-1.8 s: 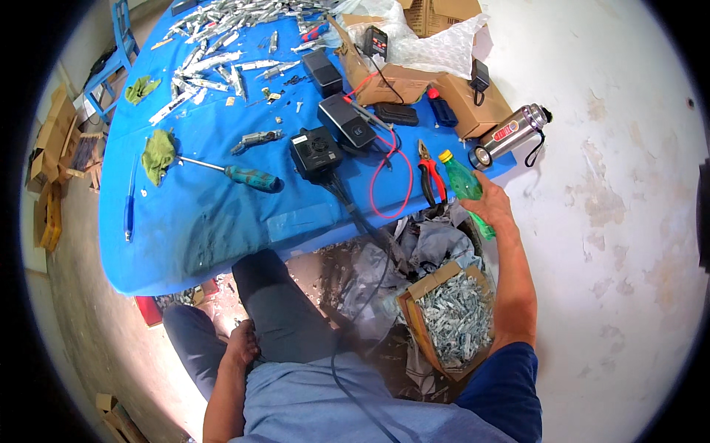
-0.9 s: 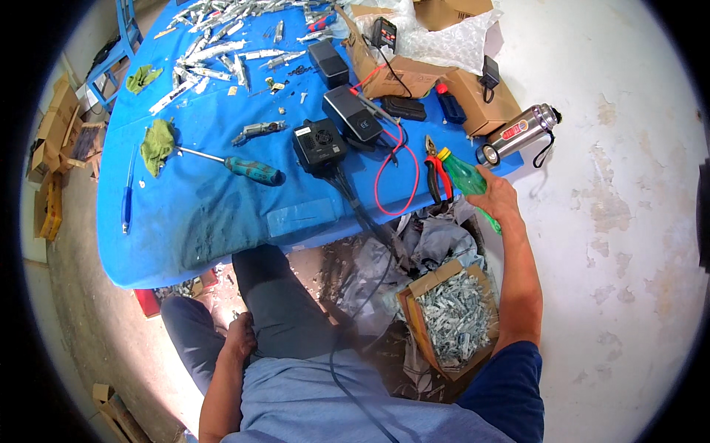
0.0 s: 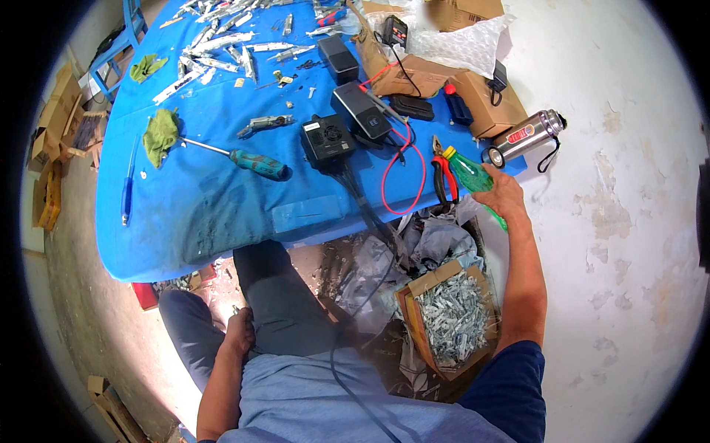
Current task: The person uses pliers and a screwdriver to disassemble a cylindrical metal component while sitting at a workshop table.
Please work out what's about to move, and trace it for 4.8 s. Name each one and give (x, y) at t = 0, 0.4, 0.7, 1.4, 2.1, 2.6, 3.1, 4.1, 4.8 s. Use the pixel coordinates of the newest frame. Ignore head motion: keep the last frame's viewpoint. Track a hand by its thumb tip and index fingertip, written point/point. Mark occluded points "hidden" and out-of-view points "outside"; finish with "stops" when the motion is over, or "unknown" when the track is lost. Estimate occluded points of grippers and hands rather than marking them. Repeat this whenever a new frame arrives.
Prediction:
green plastic bottle with yellow cap: (475, 181) (473, 179) (476, 172) (500, 120) (491, 120) stops
cylindrical metal motor component: (264, 123) (264, 123) (264, 123) (264, 123) (264, 123) (264, 123) (264, 123) (284, 118) (229, 208)
left hand: (247, 310)/(246, 317) (248, 310)/(246, 318) (248, 311)/(247, 316) (247, 309)/(247, 317) (260, 307)/(262, 307) (243, 312)/(253, 315) (244, 312)/(251, 316) (244, 316)/(247, 321) (238, 309)/(243, 321)
right hand: (477, 197)/(482, 168) (476, 195)/(482, 166) (475, 186)/(487, 159) (491, 109)/(512, 110) (240, 318)/(241, 303) (216, 300)/(226, 300) (183, 294)/(182, 286) (297, 120)/(300, 110) (245, 199)/(241, 189)

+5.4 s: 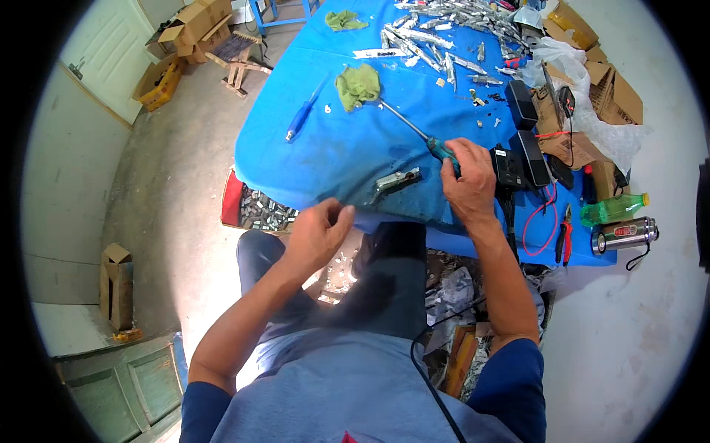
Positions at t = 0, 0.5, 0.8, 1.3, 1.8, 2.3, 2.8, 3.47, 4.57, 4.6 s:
teal-handled screwdriver: (435, 145) (442, 149) (465, 201) (471, 260) (458, 257) (451, 256) (451, 250) (444, 258) (443, 183) (440, 182)
cylindrical metal motor component: (393, 181) (395, 179) (394, 182) (393, 180) (392, 178) (391, 177) (391, 174) (390, 176) (394, 197) (395, 200)
left hand: (350, 209)/(338, 222) (381, 189)/(361, 199) (383, 194)/(361, 201) (386, 193)/(366, 200) (385, 194)/(369, 200) (387, 194)/(371, 199) (384, 190)/(369, 198) (385, 192)/(371, 201) (385, 213)/(371, 221) (385, 218)/(372, 225)
right hand: (444, 164)/(448, 145) (452, 174)/(462, 157) (480, 227)/(477, 210) (479, 282)/(485, 258) (469, 277)/(472, 253) (461, 277)/(460, 251) (461, 262)/(460, 245) (449, 274)/(449, 250) (433, 199)/(438, 201) (428, 196)/(434, 200)

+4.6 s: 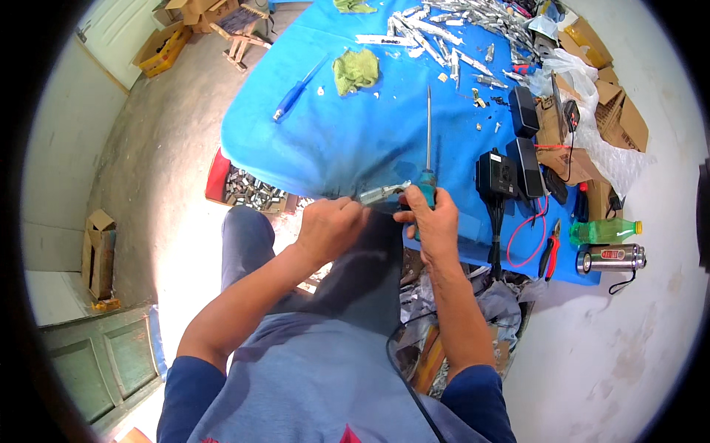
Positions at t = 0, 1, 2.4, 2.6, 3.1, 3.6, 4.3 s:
teal-handled screwdriver: (427, 179) (438, 173) (425, 156) (427, 156) (426, 157) (424, 154) (418, 151)
cylindrical metal motor component: (377, 194) (393, 224) (385, 214) (387, 214) (386, 204) stops
left hand: (366, 211)/(351, 217) (381, 245)/(357, 237) (390, 235)/(364, 234) (392, 236)/(366, 236) (382, 216)/(371, 232) (370, 204)/(367, 232) (355, 201)/(361, 230)
right hand: (413, 194)/(418, 198) (422, 203)/(423, 181) (408, 185)/(406, 162) (410, 185)/(409, 160) (408, 184)/(409, 160) (406, 181)/(409, 163) (402, 176)/(405, 162)

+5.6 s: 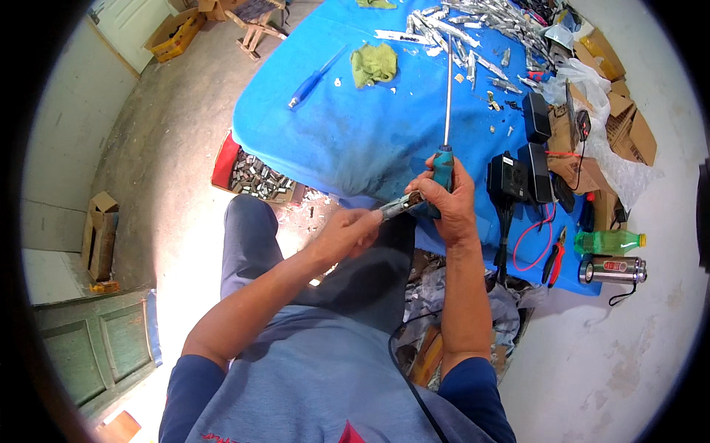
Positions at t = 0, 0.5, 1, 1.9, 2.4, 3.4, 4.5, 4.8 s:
teal-handled screwdriver: (445, 154) (426, 154) (415, 160) (421, 172) (407, 168) (381, 157) (424, 140) (424, 140)
cylindrical metal motor component: (395, 207) (398, 220) (397, 228) (394, 216) (403, 230) (380, 217) (376, 204) (365, 230)
left hand: (378, 211)/(370, 236) (392, 224)/(378, 239) (396, 244)/(381, 249) (398, 237)/(388, 241) (397, 203)/(387, 236) (372, 180)/(380, 205) (359, 180)/(361, 215) (357, 195)/(362, 230)
right hand: (420, 181)/(427, 163) (410, 183)/(412, 166) (403, 193)/(403, 173) (402, 202)/(407, 183) (400, 200)/(396, 181) (380, 191)/(377, 183) (384, 219)/(390, 206) (381, 237)/(376, 229)

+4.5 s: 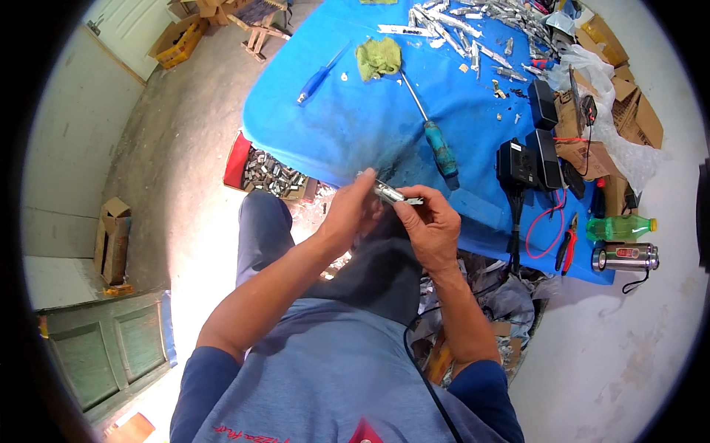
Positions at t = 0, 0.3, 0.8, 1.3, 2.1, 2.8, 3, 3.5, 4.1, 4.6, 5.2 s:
cylindrical metal motor component: (387, 193) (377, 219) (364, 252) (354, 268) (370, 282) (365, 289) (363, 296) (346, 300) (360, 308) (366, 314) (378, 300)
thin grey plastic frame piece: hidden hidden hidden hidden hidden hidden (372, 274) (433, 289) hidden hidden hidden
left hand: (369, 171)/(373, 204) (368, 184)/(374, 219) (355, 221)/(363, 248) (340, 238)/(355, 261) (365, 277)/(376, 287) (360, 284)/(372, 296) (361, 288)/(373, 299) (345, 287)/(349, 314) (360, 296)/(363, 322) (367, 300)/(369, 328) (363, 289)/(373, 318)
right hand: (396, 207)/(401, 195) (393, 225)/(388, 218) (381, 259)/(371, 254) (377, 274)/(363, 273) (382, 295)/(384, 286) (383, 300)/(377, 292) (398, 294)/(386, 287) (464, 312)/(454, 299) (510, 377)/(512, 375) (381, 301)/(374, 285) (395, 287)/(395, 279)

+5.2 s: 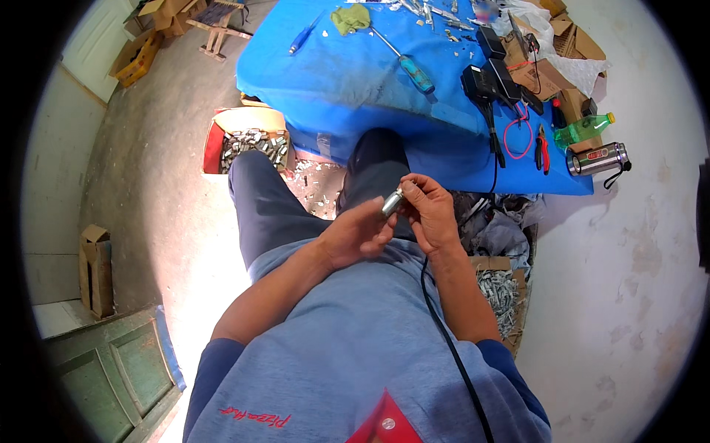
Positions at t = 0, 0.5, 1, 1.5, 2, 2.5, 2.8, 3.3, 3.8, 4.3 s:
red and black pliers: (541, 146) (541, 146) (541, 146) (541, 146) (541, 146) (541, 146) (541, 146) (540, 146) (536, 147) (531, 182)
cylindrical metal motor component: (393, 203) (387, 198) (380, 193) (382, 200) (389, 202) (391, 210) (386, 203) (383, 201) (375, 198) (369, 197)
left hand: (376, 195)/(392, 223) (366, 186)/(383, 219) (356, 178)/(375, 214) (361, 182)/(379, 219) (371, 191)/(385, 223) (399, 221)/(390, 237) (394, 213)/(386, 230) (388, 208)/(382, 229) (382, 203)/(378, 224) (375, 201)/(373, 221)
right hand: (406, 184)/(403, 180) (404, 188)/(399, 187) (406, 189)/(403, 187) (408, 193)/(400, 188) (412, 191)/(400, 187) (395, 193)/(388, 196) (409, 182)/(406, 184) (534, 148)/(547, 148) (527, 151)/(535, 159) (541, 193)/(528, 200)

